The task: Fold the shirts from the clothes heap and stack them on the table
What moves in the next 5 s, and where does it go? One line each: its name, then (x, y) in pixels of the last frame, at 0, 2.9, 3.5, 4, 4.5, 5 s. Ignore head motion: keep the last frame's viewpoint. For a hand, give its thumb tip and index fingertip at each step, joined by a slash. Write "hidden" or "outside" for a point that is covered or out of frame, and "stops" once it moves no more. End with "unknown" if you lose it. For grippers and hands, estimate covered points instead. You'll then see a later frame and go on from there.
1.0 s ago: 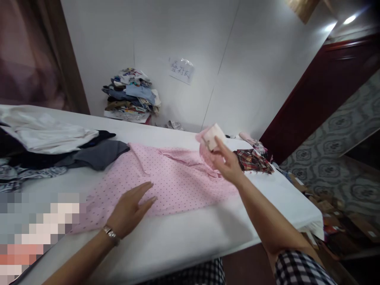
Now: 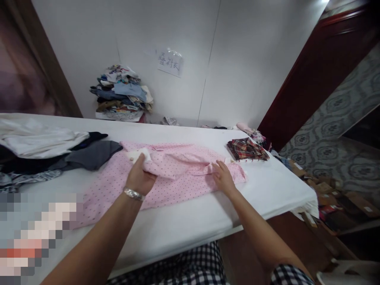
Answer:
pink dotted shirt: (163, 176) (161, 176) (163, 174) (168, 175) (170, 178) (175, 179)
right hand: (214, 174)/(211, 165) (248, 174)/(246, 172) (246, 171)/(245, 169) (231, 168)/(231, 158) (215, 178)/(213, 167) (197, 185)/(194, 173)

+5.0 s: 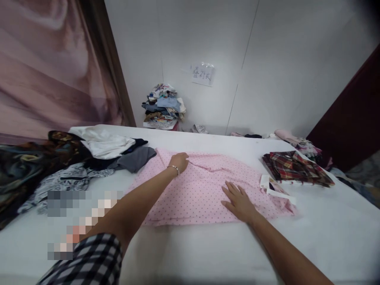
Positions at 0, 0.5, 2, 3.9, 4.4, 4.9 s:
pink dotted shirt: (201, 190) hidden (201, 190) (196, 196) (191, 198) (186, 197)
right hand: (224, 203)/(222, 187) (223, 201)/(221, 185) (256, 137)/(254, 135) (293, 207)/(288, 194) (271, 205)/(274, 181) (250, 223)/(247, 195)

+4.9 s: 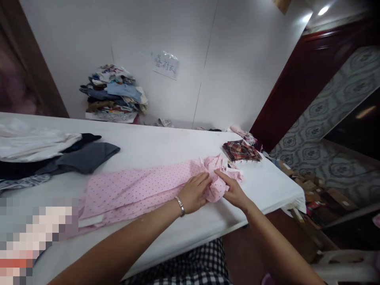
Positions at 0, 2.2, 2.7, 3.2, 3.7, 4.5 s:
pink dotted shirt: (160, 188) (164, 188) (161, 188) (158, 188) (168, 187) (192, 181)
left hand: (206, 199)/(212, 181) (117, 178)/(108, 183) (112, 179)/(102, 175) (108, 176)/(96, 175) unknown
right hand: (216, 190)/(213, 172) (217, 160)/(218, 161) (215, 160)/(217, 154) (203, 168)/(203, 163) (205, 171)/(204, 166) (206, 171)/(205, 166)

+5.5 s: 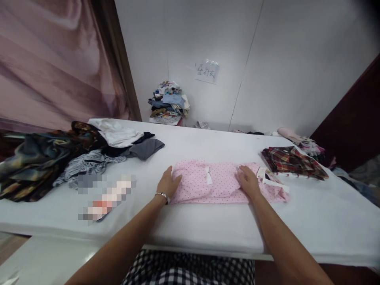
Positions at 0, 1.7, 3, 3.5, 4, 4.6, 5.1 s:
pink dotted shirt: (223, 182) (196, 184) (220, 184) (219, 184) (203, 186) (205, 187) (208, 188)
left hand: (180, 176)/(171, 167) (158, 175)/(155, 174) (200, 173)/(198, 165) (202, 176)/(193, 168) unknown
right hand: (238, 173)/(238, 167) (213, 180)/(214, 169) (233, 180)/(226, 178) (226, 184)/(230, 172) (211, 193)/(212, 176) (217, 192)/(216, 181) (232, 211)/(235, 204)

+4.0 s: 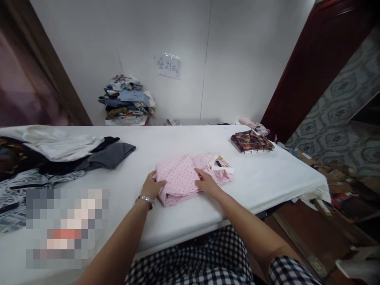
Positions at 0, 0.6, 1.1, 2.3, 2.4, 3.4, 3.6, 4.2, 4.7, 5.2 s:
pink dotted shirt: (187, 178) (189, 178) (192, 178) (193, 145) (194, 135) (185, 140) (190, 119) (188, 174) (189, 178) (188, 178)
right hand: (196, 182)/(194, 168) (201, 180)/(199, 171) (217, 189)/(218, 184) (216, 151)/(213, 148) (221, 142)/(217, 139) (207, 129)/(207, 125) (212, 126)/(220, 110) (208, 169)/(211, 160) (209, 178)/(207, 169) (191, 167)/(192, 155)

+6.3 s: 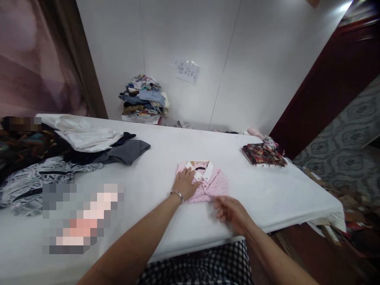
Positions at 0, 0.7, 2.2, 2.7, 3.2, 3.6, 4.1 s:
pink dotted shirt: (202, 184) (203, 178) (272, 141) (270, 141) (264, 146) (264, 146) hidden
right hand: (220, 196)/(215, 199) (212, 180)/(204, 182) (274, 153)/(274, 154) (273, 155)/(274, 154) (258, 161)/(254, 163) (211, 180)/(207, 178) (187, 182)/(186, 178)

